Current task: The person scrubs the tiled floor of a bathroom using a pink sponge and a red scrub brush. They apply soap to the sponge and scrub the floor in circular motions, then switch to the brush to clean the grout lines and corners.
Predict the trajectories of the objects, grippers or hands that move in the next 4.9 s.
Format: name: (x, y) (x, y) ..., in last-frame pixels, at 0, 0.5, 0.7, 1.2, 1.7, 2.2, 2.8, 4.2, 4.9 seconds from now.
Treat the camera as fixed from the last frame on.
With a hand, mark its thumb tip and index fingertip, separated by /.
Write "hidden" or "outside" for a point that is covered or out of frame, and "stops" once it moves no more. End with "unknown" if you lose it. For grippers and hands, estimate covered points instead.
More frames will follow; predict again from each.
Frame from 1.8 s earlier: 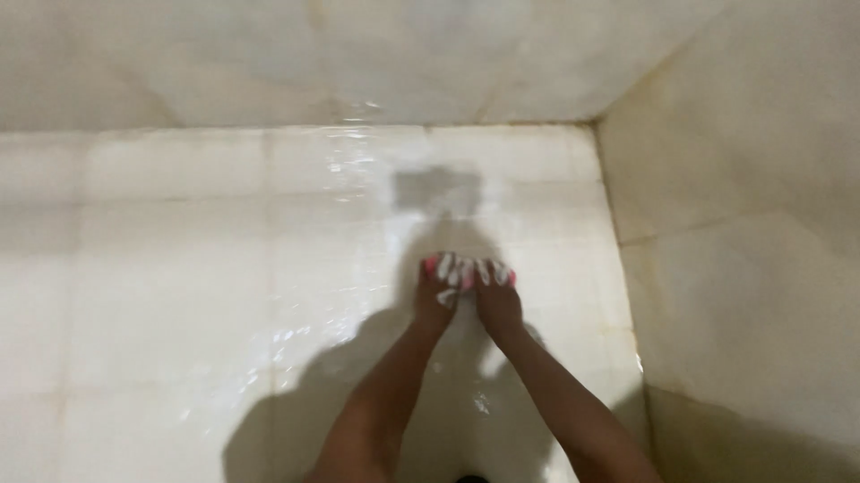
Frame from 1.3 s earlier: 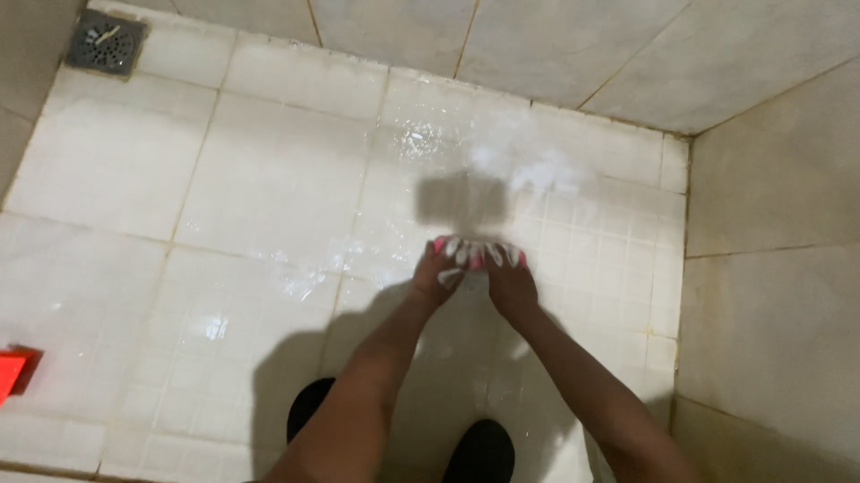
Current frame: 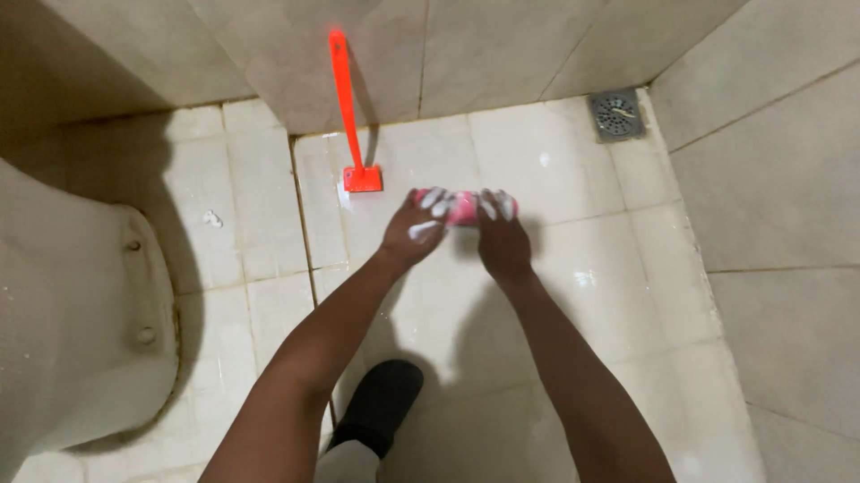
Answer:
pink sponge: (464, 208) (427, 197) (426, 178) (434, 168) (418, 211) stops
red long-handled scrub brush: (349, 121) (349, 121) (349, 121) (349, 121) (349, 121) (390, 111) (424, 155) (659, 463) (675, 480)
left hand: (444, 230)/(451, 212) (416, 215)/(420, 193) (415, 200)/(424, 194) (419, 185)/(430, 157) (409, 105)/(365, 75) (408, 106)/(387, 79) (438, 164)/(446, 142) outside outside
right hand: (495, 229)/(479, 199) (457, 210)/(448, 183) (459, 192)/(448, 162) (466, 182)/(455, 152) (444, 189)/(450, 147) (430, 179)/(439, 132) (462, 158)/(459, 122) outside outside

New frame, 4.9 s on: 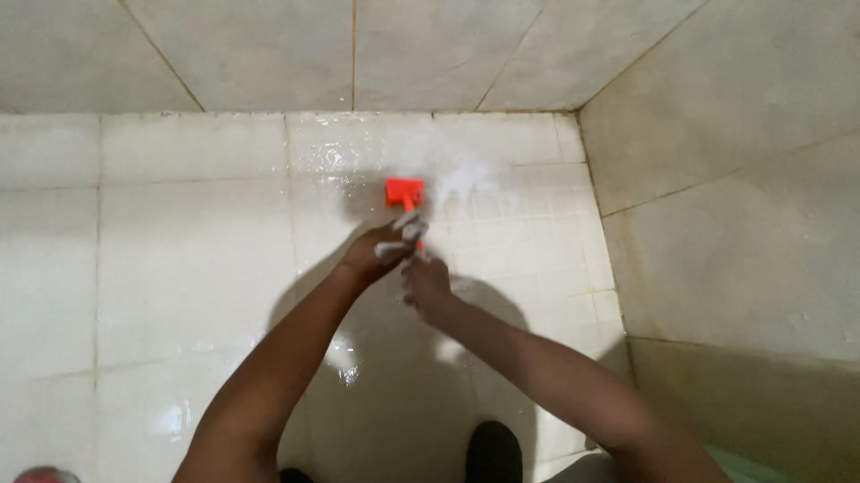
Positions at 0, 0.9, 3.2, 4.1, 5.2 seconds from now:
red long-handled scrub brush: (414, 227) (402, 209) (349, 242) (349, 316) (326, 308)
left hand: (420, 253)/(434, 245) (401, 234)/(404, 219) (337, 228)/(350, 221) (366, 288)/(366, 276) (356, 269)/(361, 261)
right hand: (413, 255)/(410, 258) (402, 231)/(399, 241) (368, 269)/(367, 280) (374, 328)/(375, 347) (358, 313)/(358, 326)

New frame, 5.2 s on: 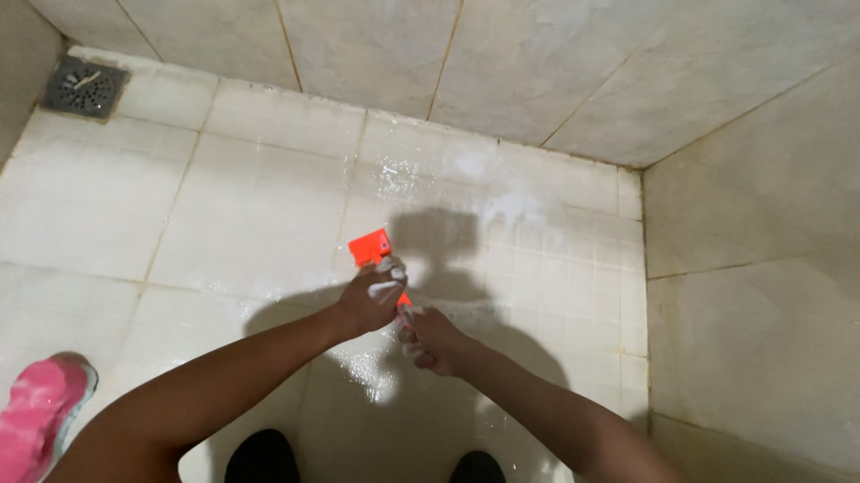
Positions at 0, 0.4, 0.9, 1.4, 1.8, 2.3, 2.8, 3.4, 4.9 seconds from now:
red long-handled scrub brush: (391, 284) (399, 255) (409, 251) (379, 289) (387, 307) (396, 300) (392, 306) (401, 278) (409, 283)
left hand: (407, 267)/(412, 262) (405, 255)/(407, 251) (423, 290)/(423, 295) (395, 293)/(396, 288) (399, 316)/(401, 310) (406, 327)/(416, 309) (400, 317)/(418, 312) (396, 293)/(407, 274) (418, 300)/(420, 289)
right hand: (404, 306)/(402, 318) (402, 286)/(399, 295) (415, 280)/(412, 288) (403, 309)/(402, 330) (408, 332)/(411, 352) (412, 323)/(405, 342) (403, 340)/(402, 350) (416, 310)/(410, 318) (407, 334)/(406, 339)

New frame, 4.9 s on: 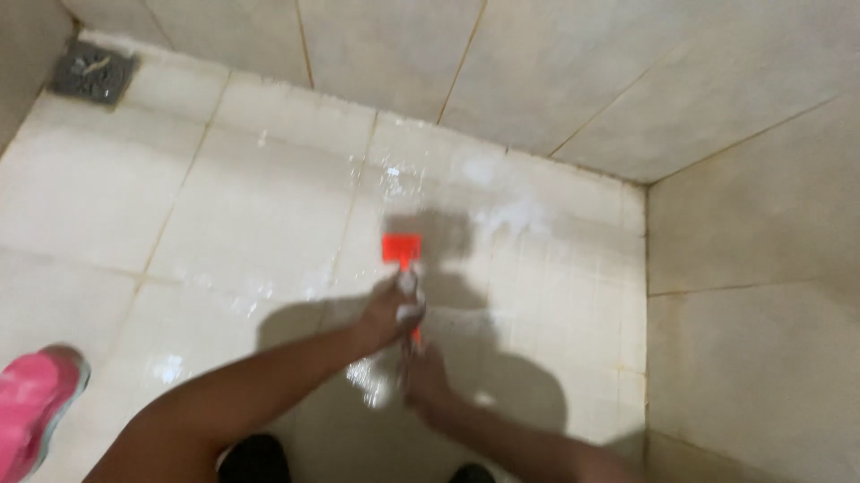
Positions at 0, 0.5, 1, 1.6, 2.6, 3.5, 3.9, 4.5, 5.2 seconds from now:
red long-handled scrub brush: (410, 297) (413, 304) (404, 282) (394, 269) (411, 269) (421, 275) (424, 276) (449, 293) (455, 288)
left hand: (418, 313)/(420, 302) (418, 317)/(419, 312) (411, 294)/(413, 284) (406, 278)/(408, 270) (419, 274)/(422, 266) (425, 282)/(428, 276) (425, 290)/(427, 285) (450, 302)/(450, 300) (454, 299)/(458, 295)
right hand: (406, 349)/(405, 354) (407, 345)/(402, 360) (408, 327)/(400, 340) (407, 309)/(402, 321) (414, 310)/(406, 322) (424, 314)/(416, 332) (421, 315)/(417, 334) (445, 331)/(431, 346) (448, 322)/(438, 343)

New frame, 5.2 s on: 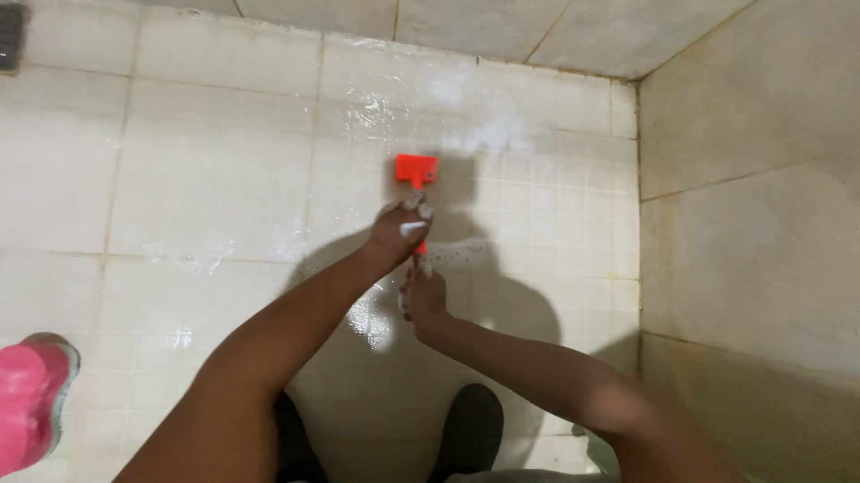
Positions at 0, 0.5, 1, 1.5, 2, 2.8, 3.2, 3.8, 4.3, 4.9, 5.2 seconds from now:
red long-handled scrub brush: (419, 219) (375, 198) (433, 210) (366, 194) (412, 199) (394, 199) (369, 200) (369, 197) (428, 210) (370, 196) (429, 204)
left hand: (422, 230)/(426, 225) (384, 211)/(386, 203) (435, 218)/(437, 211) (378, 201)/(378, 191) (420, 205)/(424, 200) (400, 206)/(401, 198) (381, 217)/(380, 209) (381, 213)/(382, 206) (431, 218)/(435, 207) (381, 212)/(382, 206) (432, 212)/(432, 201)
right hand: (414, 257)/(406, 280) (383, 236)/(374, 255) (427, 241)/(415, 263) (374, 242)/(367, 253) (412, 228)/(400, 250) (397, 229)/(387, 252) (377, 244)/(370, 257) (379, 233)/(371, 255) (422, 242)/(410, 265) (376, 242)/(370, 256) (424, 240)/(410, 258)

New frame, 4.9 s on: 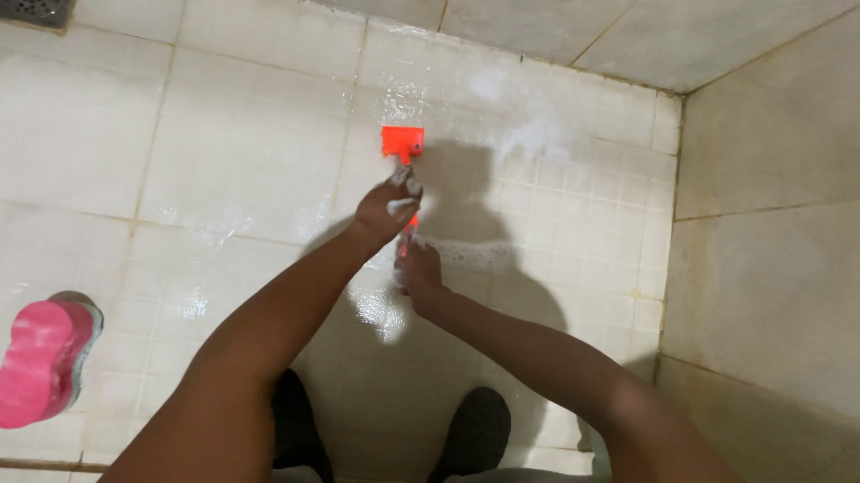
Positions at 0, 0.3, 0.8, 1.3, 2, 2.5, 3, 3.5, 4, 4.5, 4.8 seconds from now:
red long-handled scrub brush: (408, 192) (467, 206) (397, 183) (445, 194) (444, 199) (408, 194) (423, 201) (444, 205) (411, 219) (424, 223) (420, 214)
left hand: (418, 209)/(419, 202) (468, 214)/(469, 203) (411, 190)/(410, 177) (449, 206)/(451, 196) (445, 210)/(448, 201) (417, 205)/(421, 198) (428, 213)/(431, 203) (449, 217)/(447, 208) (420, 229)/(424, 216) (433, 230)/(433, 224) (425, 230)/(430, 217)
right hand: (410, 239)/(402, 252) (459, 242)/(443, 259) (402, 227)/(392, 240) (443, 230)/(429, 249) (440, 231)/(428, 256) (416, 233)/(407, 254) (424, 236)/(416, 259) (443, 246)/(434, 272) (413, 255)/(402, 282) (423, 259)/(415, 290) (418, 255)/(409, 281)

